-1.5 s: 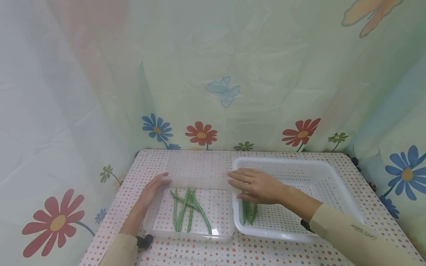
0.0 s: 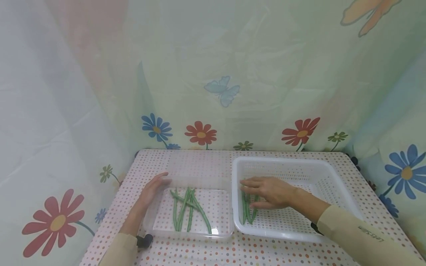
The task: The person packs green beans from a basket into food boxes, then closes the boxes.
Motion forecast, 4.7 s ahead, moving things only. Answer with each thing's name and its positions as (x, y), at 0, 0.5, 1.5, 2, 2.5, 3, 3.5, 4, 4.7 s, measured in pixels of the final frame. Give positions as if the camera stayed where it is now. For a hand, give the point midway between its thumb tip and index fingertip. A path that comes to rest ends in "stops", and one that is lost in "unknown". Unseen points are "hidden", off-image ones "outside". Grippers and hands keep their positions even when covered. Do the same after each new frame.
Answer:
green bean: (247, 203) (247, 203) (253, 202) (254, 202) (252, 198) (250, 189) (246, 184) (237, 182) (225, 184)
right hand: (254, 198) (259, 203) (262, 203) (263, 205) (261, 200) (259, 190) (254, 185) (244, 187) (233, 189)

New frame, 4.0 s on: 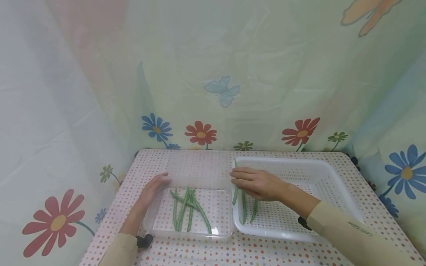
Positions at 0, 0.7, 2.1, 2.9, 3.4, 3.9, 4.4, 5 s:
green bean: (237, 183) (225, 184) (204, 194) (198, 201) (195, 202) (192, 207) stops
right hand: (245, 187) (233, 189) (212, 197) (208, 204) (203, 203) (201, 202) (211, 196) (227, 190)

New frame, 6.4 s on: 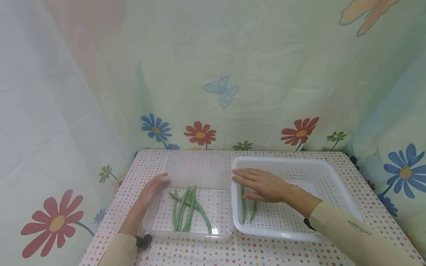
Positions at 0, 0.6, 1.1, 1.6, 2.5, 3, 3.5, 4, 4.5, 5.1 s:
green bean: (243, 202) (243, 202) (243, 202) (247, 201) (249, 201) (249, 201) (248, 198) (248, 192) (245, 188) (241, 178)
right hand: (247, 188) (254, 191) (257, 200) (256, 202) (258, 202) (257, 202) (257, 198) (259, 192) (256, 188) (253, 178)

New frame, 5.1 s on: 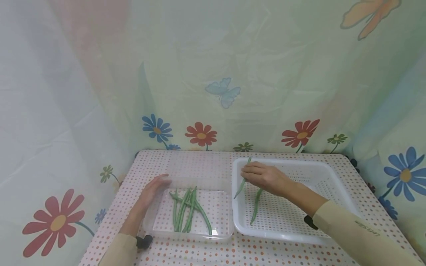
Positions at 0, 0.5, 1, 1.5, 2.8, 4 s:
green bean: (244, 179) (233, 180) (217, 188) (203, 199) (193, 202) (197, 210)
right hand: (254, 179) (243, 182) (226, 190) (212, 200) (201, 204) (211, 192)

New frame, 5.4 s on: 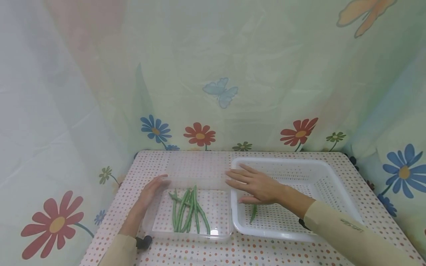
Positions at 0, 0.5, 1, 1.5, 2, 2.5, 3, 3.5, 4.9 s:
green bean: (255, 208) (255, 208) (255, 208) (255, 208) (255, 208) (256, 203) (254, 196) (253, 188) (226, 184)
right hand: (240, 192) (248, 193) (253, 195) (258, 203) (260, 205) (263, 205) (262, 197) (262, 190) (237, 185)

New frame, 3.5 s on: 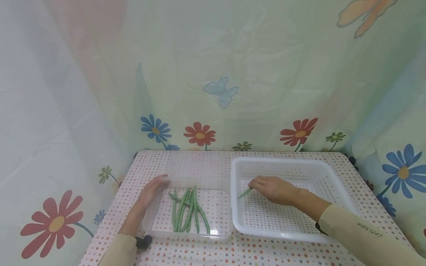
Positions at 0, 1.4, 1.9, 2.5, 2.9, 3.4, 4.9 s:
green bean: (253, 188) (226, 184) (211, 189) (198, 195) (196, 199) (197, 202) (207, 210)
left hand: (174, 177) (174, 177) (174, 177) (174, 177) (174, 177) (175, 177) (186, 154)
right hand: (262, 190) (237, 185) (221, 190) (209, 195) (207, 199) (206, 205) (221, 140)

